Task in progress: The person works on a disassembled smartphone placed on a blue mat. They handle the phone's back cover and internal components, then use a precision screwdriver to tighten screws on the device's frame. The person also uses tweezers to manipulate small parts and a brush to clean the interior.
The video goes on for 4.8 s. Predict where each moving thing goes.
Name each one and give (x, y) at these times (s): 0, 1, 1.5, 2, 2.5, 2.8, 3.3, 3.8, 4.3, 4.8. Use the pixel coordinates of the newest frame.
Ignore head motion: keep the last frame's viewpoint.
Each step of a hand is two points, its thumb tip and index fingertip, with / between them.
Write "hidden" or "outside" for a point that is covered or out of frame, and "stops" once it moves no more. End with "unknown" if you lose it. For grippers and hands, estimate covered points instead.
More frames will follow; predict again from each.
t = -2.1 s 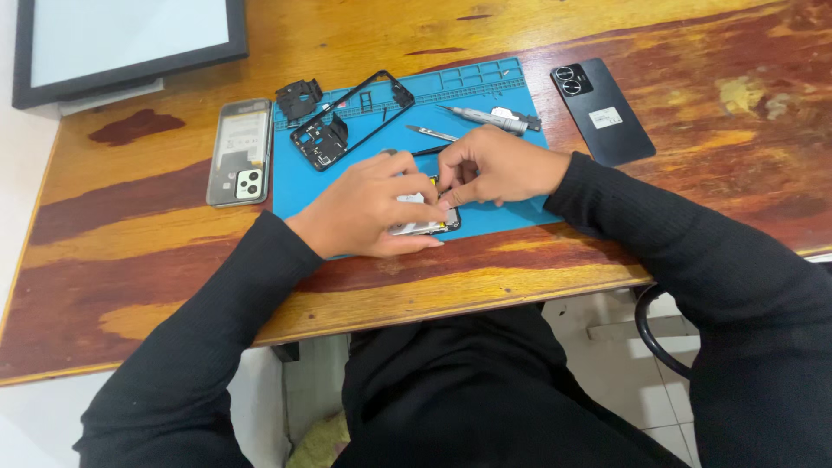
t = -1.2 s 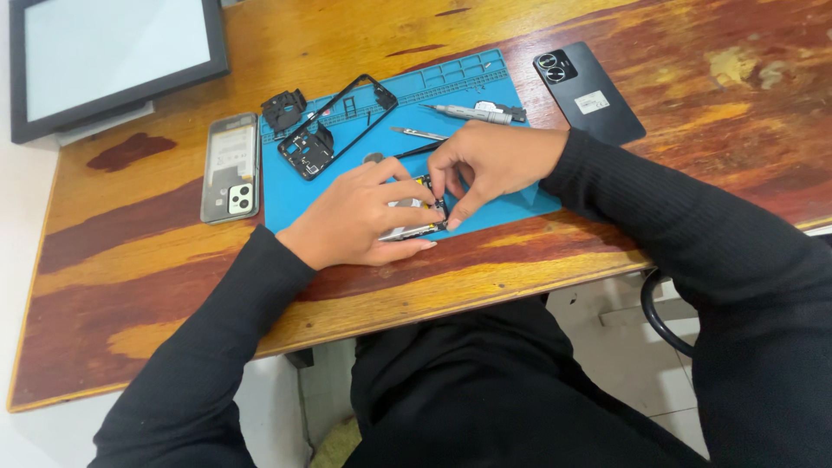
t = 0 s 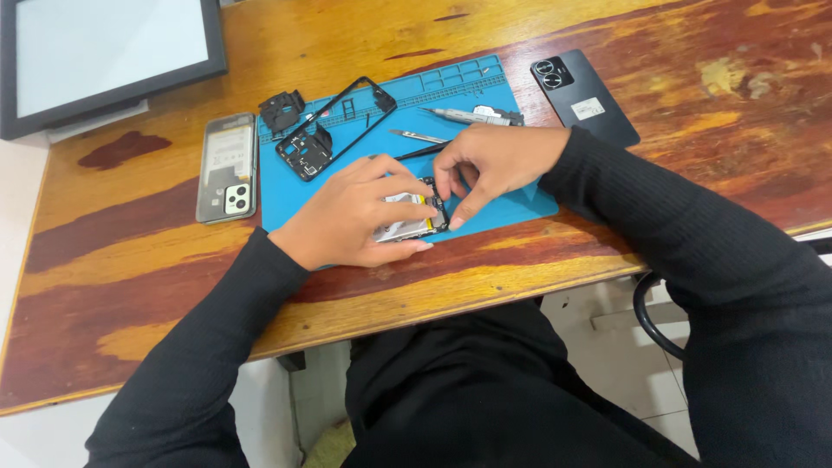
opened smartphone with exposed battery: (398, 218) (370, 216) stops
black plastic phone midframe: (337, 127) (332, 122) (336, 110) (359, 116) (372, 125) (374, 113) (377, 124) (375, 134) (376, 182) (376, 211)
left hand: (422, 252)/(434, 219) (326, 171)/(300, 115) (311, 158)/(297, 108) (328, 174)/(315, 112) (283, 95)/(319, 107) (297, 101)/(314, 102) (328, 143)/(334, 108) (340, 196)/(332, 131) (337, 237)/(330, 169) (336, 265)/(323, 194)
right hand: (458, 230)/(454, 202) (450, 222)/(457, 202) (444, 212)/(452, 199) (457, 122)/(449, 98) (440, 93)/(457, 113) (448, 91)/(464, 117) (444, 95)/(461, 125) (433, 114)/(446, 81) (443, 209)/(444, 138) (447, 238)/(446, 166)

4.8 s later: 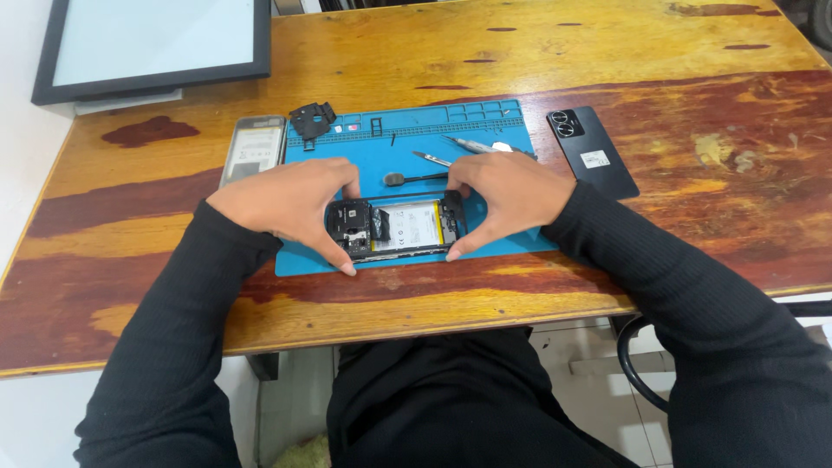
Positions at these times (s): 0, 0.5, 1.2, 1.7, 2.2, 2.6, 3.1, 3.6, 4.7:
left hand: (347, 272)/(344, 203) (347, 278)/(341, 208) (345, 277)/(341, 210) (340, 279)/(344, 207) (341, 277)/(339, 211) (342, 278)/(338, 211) (341, 278)/(337, 212) (344, 278)/(372, 198) (360, 282)/(375, 198)
right hand: (457, 261)/(461, 196) (458, 265)/(464, 198) (456, 263)/(452, 196) (456, 266)/(453, 198) (458, 266)/(452, 198) (457, 265)/(457, 198) (456, 262)/(456, 198) (458, 264)/(454, 201) (454, 256)/(443, 183)

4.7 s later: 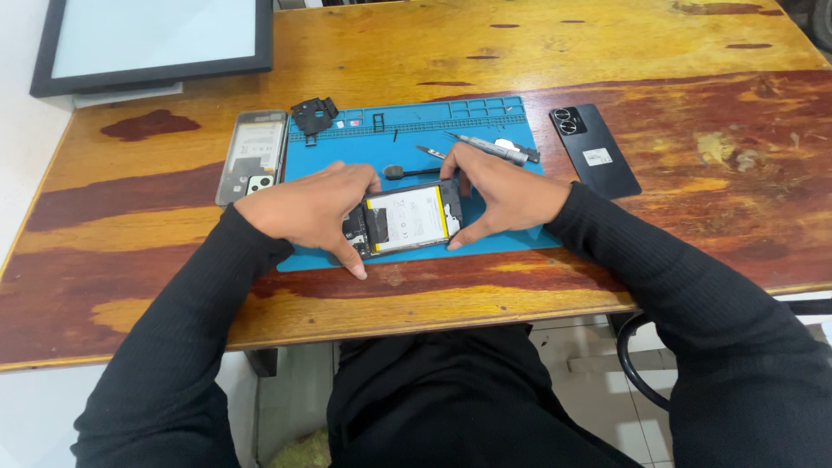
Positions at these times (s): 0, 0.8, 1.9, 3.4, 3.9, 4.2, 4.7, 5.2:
opened smartphone with exposed battery: (400, 218) (394, 149) (401, 192) (382, 237) (378, 242) (374, 246) (378, 245) (370, 243)
black plastic phone midframe: (400, 218) (394, 149) (401, 192) (382, 237) (378, 242) (374, 246) (378, 245) (370, 243)
left hand: (361, 278)/(376, 195) (375, 168)/(392, 131) (392, 194)/(402, 207) (413, 199)/(400, 237) (411, 223)/(434, 230) (411, 221)/(433, 236) (429, 205)/(444, 218) (425, 196)/(416, 227)
right hand: (454, 253)/(444, 180) (466, 148)/(447, 106) (457, 172)/(455, 146) (437, 213)/(434, 193) (434, 225)/(424, 195) (437, 216)/(434, 199) (439, 218)/(433, 198) (437, 209)/(432, 199)

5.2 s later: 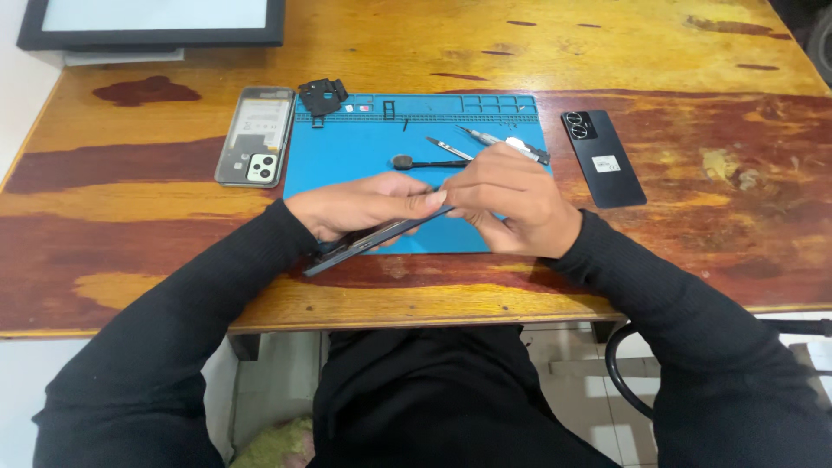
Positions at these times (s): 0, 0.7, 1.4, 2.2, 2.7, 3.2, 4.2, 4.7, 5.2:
opened smartphone with exposed battery: (380, 237) (379, 240) (388, 232) (406, 143) (439, 116) (431, 130) (432, 191) stops
black plastic phone midframe: (380, 237) (379, 240) (388, 232) (406, 143) (442, 104) (434, 112) (431, 171) (435, 176) (434, 179)
left hand: (440, 195)/(426, 225) (436, 191)/(434, 224) (441, 171)/(422, 212) (374, 114)/(385, 110) (368, 93)/(371, 83) (360, 93)/(358, 91) (407, 169)/(401, 160) (382, 169)/(378, 158) (377, 167)/(366, 159)
right hand: (451, 209)/(449, 198) (440, 222)/(421, 212) (427, 243)/(398, 229) (449, 195)/(424, 165) (495, 125)/(490, 105) (490, 135)/(483, 119) (446, 185)/(437, 167) (475, 206)/(519, 198) (473, 211)/(519, 213)

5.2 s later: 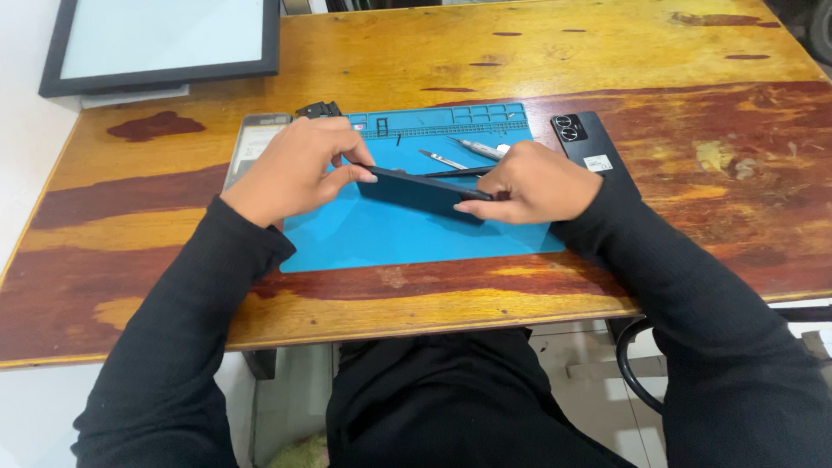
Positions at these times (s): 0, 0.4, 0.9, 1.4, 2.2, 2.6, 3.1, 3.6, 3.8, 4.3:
opened smartphone with exposed battery: (422, 194) (419, 173) (403, 147) (389, 169) (422, 189) (414, 223) stops
black plastic phone midframe: (425, 183) (419, 173) (405, 171) (392, 169) (422, 189) (414, 223) stops
left hand: (368, 177)/(357, 170) (396, 208)/(393, 156) (388, 141)/(405, 146) (383, 131)/(395, 175) (386, 170)/(385, 153) (389, 266)/(402, 188) (398, 258)/(402, 196) (417, 261)/(413, 202) (411, 258)/(408, 203) (372, 263)/(381, 204)
right hand: (467, 212)/(513, 211) (466, 196)/(498, 188) (465, 196)/(482, 125) (440, 224)/(444, 187) (450, 222)/(470, 209) (438, 249)/(459, 235) (457, 266)/(471, 226) (472, 257)/(465, 201) (473, 256)/(464, 199) (484, 254)/(492, 210)

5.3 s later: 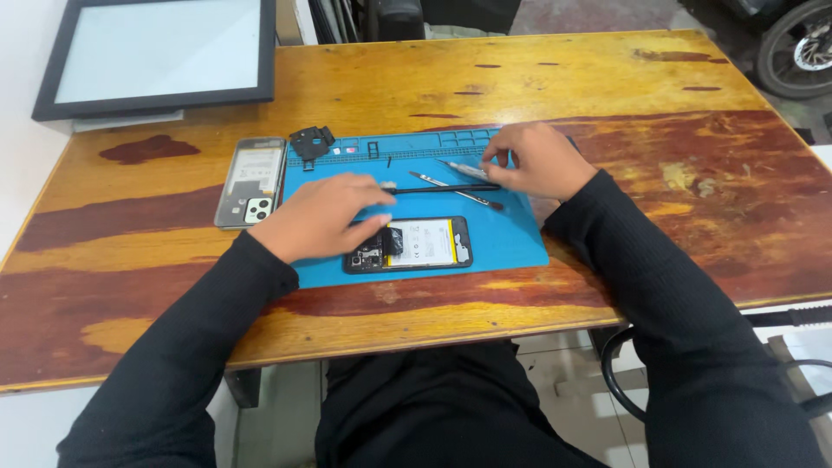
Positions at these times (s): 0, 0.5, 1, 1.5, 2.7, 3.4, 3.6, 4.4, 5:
silver precision screwdriver: (476, 172) (475, 148) (535, 110) (515, 111) (500, 141) (497, 147) (493, 144) (440, 181) (442, 176)
left hand: (382, 222)/(385, 207) (274, 122)/(282, 117) (278, 140)/(269, 134) (284, 148)/(275, 139) (383, 194)/(378, 187) (386, 202)/(380, 190) (387, 201)/(381, 190) (410, 206)/(410, 189) (407, 202)/(404, 196)
right hand: (486, 171)/(489, 162) (484, 160)/(486, 152) (525, 94)/(537, 101) (506, 114)/(510, 122) (496, 152)/(498, 141) (487, 160)/(489, 149) (488, 157)/(486, 143) (423, 192)/(417, 200) (429, 188)/(425, 197)

